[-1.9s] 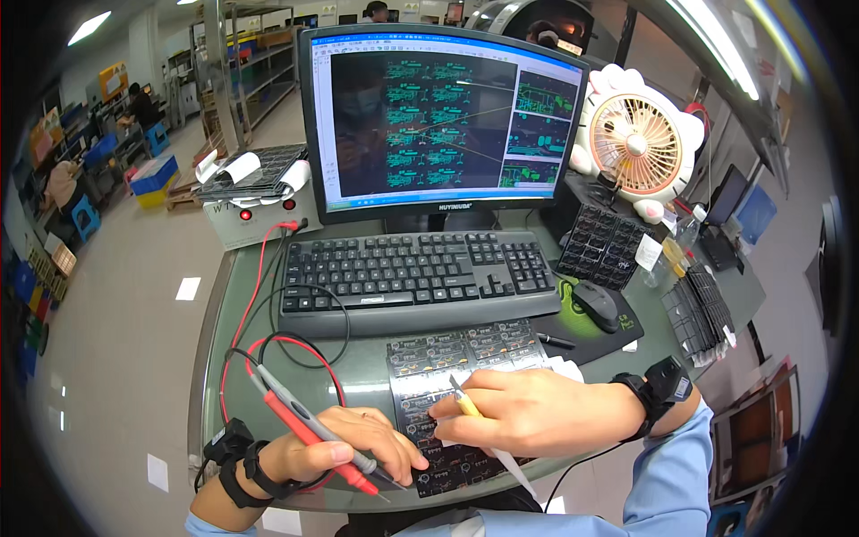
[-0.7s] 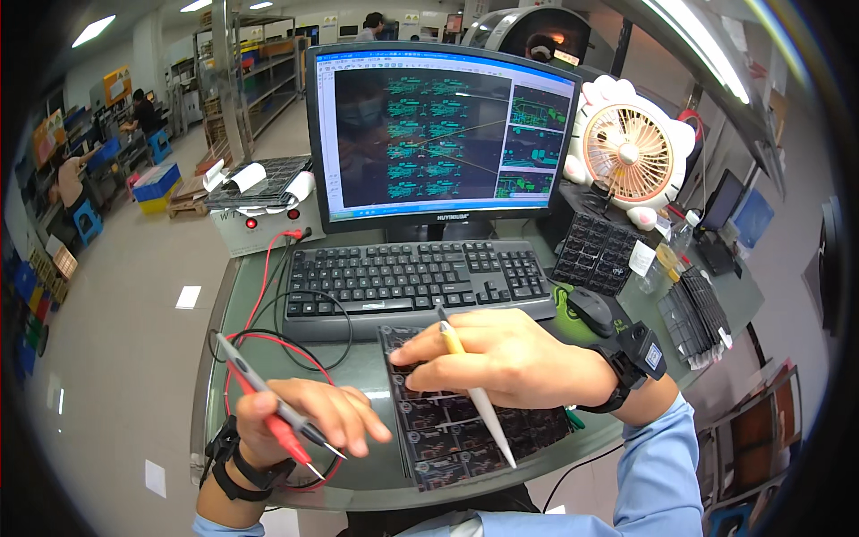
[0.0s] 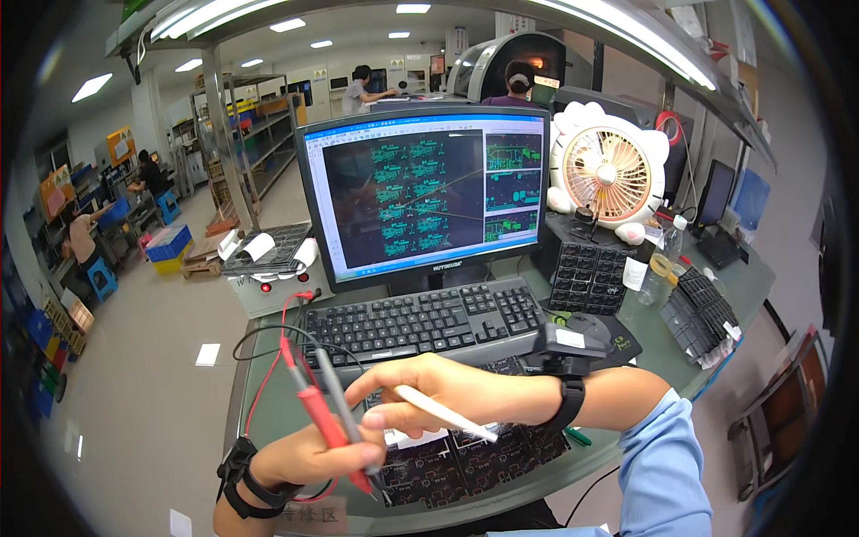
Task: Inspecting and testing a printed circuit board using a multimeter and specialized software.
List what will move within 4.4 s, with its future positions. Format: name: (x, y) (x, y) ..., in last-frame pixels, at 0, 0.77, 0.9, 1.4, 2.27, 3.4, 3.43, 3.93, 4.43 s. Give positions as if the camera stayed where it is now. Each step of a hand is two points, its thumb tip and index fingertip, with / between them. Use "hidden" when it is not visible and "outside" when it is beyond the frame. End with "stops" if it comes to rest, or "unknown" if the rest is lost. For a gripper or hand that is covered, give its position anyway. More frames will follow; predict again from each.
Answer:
red multimeter probe: (326, 423) (313, 413) (319, 418) (329, 434) (327, 443) (320, 441) stops
gray multimeter probe: (341, 403) (477, 391) (473, 398) (478, 411) (473, 421) stops
white and yellow craft knife: (440, 411) (518, 408) (513, 413) (510, 434) (501, 447) stops
left hand: (370, 448)/(367, 469) (341, 422)/(336, 417) (352, 435)/(343, 421) (368, 453)/(360, 441) (373, 461)/(354, 446) (362, 456)/(343, 440) (359, 455)/(341, 439) (353, 453)/(333, 437) (359, 458)/(334, 443)
right hand: (368, 419)/(360, 412) (440, 425)/(451, 419) (438, 430)/(452, 424) (435, 441)/(451, 433) (431, 455)/(441, 440) stops

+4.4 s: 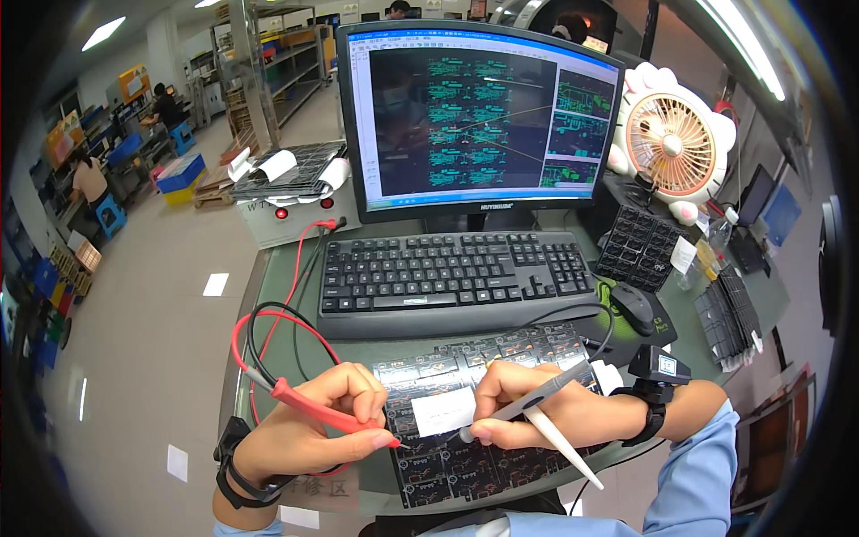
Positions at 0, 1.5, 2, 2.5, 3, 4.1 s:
red multimeter probe: (333, 416) (340, 427) (340, 426) (363, 416) (352, 423) (389, 437)
gray multimeter probe: (526, 400) (528, 404) (529, 404) (474, 354) (344, 377) (381, 407)
white and yellow craft knife: (557, 440) (558, 440) (558, 440) (538, 411) (570, 410) (560, 472)
black circuit board panel with white label: (481, 418) (481, 418) (481, 418) (481, 418) (485, 421) (501, 408)
left hand: (389, 440)/(359, 420) (399, 451)/(370, 430) (401, 452)/(373, 430) (412, 457)/(428, 384) (405, 426)/(392, 448) (441, 437)/(429, 458)
right hand: (476, 436)/(489, 417) (477, 441)/(493, 421) (477, 439)/(492, 420) (442, 401)/(451, 376) (514, 409)/(499, 387) (498, 478)/(506, 457)

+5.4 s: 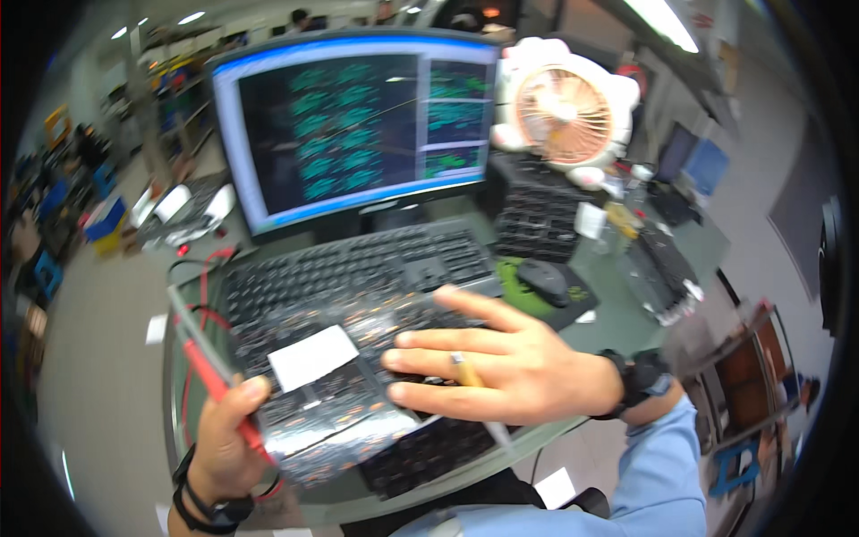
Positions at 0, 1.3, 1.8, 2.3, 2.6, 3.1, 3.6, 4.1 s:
red multimeter probe: (225, 399) (322, 353) (337, 353) (335, 351) (330, 355) (310, 334) (290, 321) (286, 337)
gray multimeter probe: (208, 352) (308, 314) (321, 308) (322, 305) (319, 310) (303, 304) (278, 293) (279, 311)
white and yellow craft knife: (479, 396) (596, 234) (570, 218) (723, 245) (699, 239) (638, 225) (497, 310) (506, 345)
black circuit board panel with white label: (352, 369) (668, 250) (668, 250) hidden hidden hidden hidden hidden
black circuit board panel with white label: (540, 220) (540, 220) (528, 220) (671, 218) (655, 251) stops
left hand: (252, 377)/(287, 368) (331, 319)/(348, 376) (354, 327)/(365, 378) (367, 335)/(365, 379) (360, 335)/(359, 378) (318, 291)/(347, 338) (308, 285)/(338, 312) (316, 309)/(341, 347)
right hand: (444, 417)/(399, 384) (591, 211)/(591, 206) (563, 203)/(568, 199) (706, 227)/(704, 226) (689, 257)/(690, 259) (619, 198)/(618, 184) (453, 315)/(448, 298) (465, 360)/(453, 327)

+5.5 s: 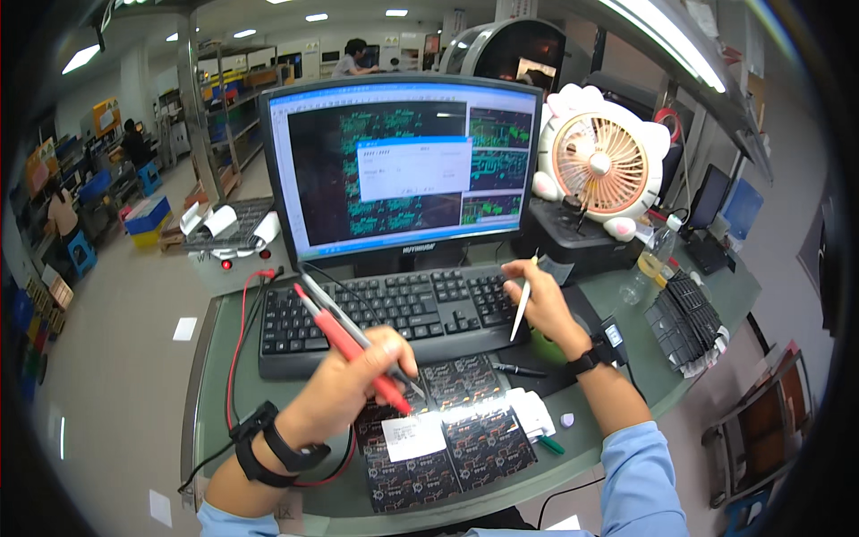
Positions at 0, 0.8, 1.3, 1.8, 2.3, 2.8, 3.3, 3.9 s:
red multimeter probe: (360, 360) (335, 371) (361, 392) (363, 391) (364, 389) (361, 378) (298, 365) (311, 373)
gray multimeter probe: (360, 336) (328, 330) (359, 356) (359, 353) (363, 350) (357, 339) (285, 338) (301, 347)
white and yellow craft knife: (523, 299) (530, 305) (527, 303) (496, 309) (506, 299) (536, 298) (505, 369) (491, 376)
left hand: (396, 348)/(405, 376) (383, 399)/(376, 377) (403, 423)/(397, 401) (401, 424)/(396, 400) (405, 417)/(401, 398) (404, 410)/(397, 393) (309, 345)/(327, 365) (323, 355)/(342, 370)
right hand: (507, 289)/(510, 271) (512, 284)/(511, 277) (508, 279)/(509, 281) (480, 285)/(484, 286) (491, 283)/(496, 284) (520, 280)/(524, 286) (470, 380)/(468, 349) (459, 397)/(456, 363)

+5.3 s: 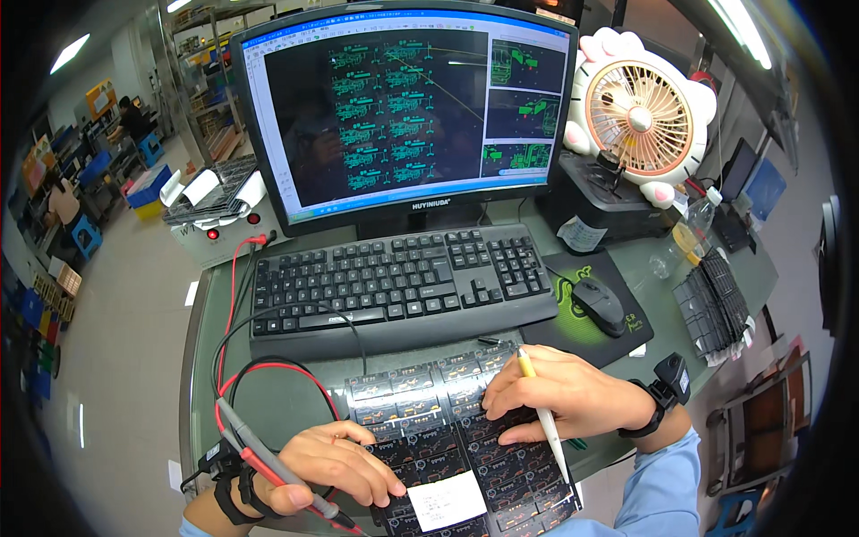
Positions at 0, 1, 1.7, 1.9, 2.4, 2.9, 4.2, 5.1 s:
red multimeter probe: (293, 489) (295, 486) (290, 487) (291, 487) (291, 486) hidden (266, 467) (295, 490)
gray multimeter probe: (277, 465) (276, 464) (275, 461) (276, 464) (276, 463) hidden (259, 441) (277, 464)
left hand: (308, 492)/(363, 508) (303, 483)/(356, 513) (302, 490)/(347, 511) stops

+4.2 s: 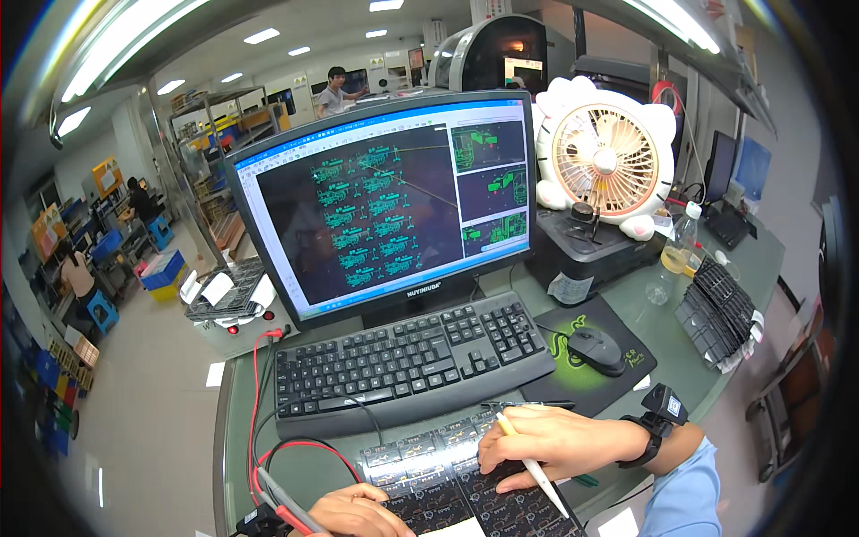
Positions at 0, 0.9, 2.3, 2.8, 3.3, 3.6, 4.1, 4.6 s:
red multimeter probe: (295, 522) outside (309, 531) (313, 530) (311, 532) (310, 530) (298, 450) (313, 422)
gray multimeter probe: (289, 502) (304, 521) (301, 513) (303, 512) (300, 514) (299, 512) (274, 432) (295, 407)
white and yellow craft knife: (530, 463) (539, 465) (535, 468) (537, 469) (536, 470) (536, 468) (534, 464) outside
black circuit board panel with white label: (456, 486) (457, 494) (459, 491) (458, 492) (457, 493) (456, 492) (468, 504) (465, 520)
left hand: outside outside (324, 524)/outside (326, 523)/outside (320, 530)/outside (318, 530)/outside (276, 419)/(319, 429) (299, 398)/(336, 410)

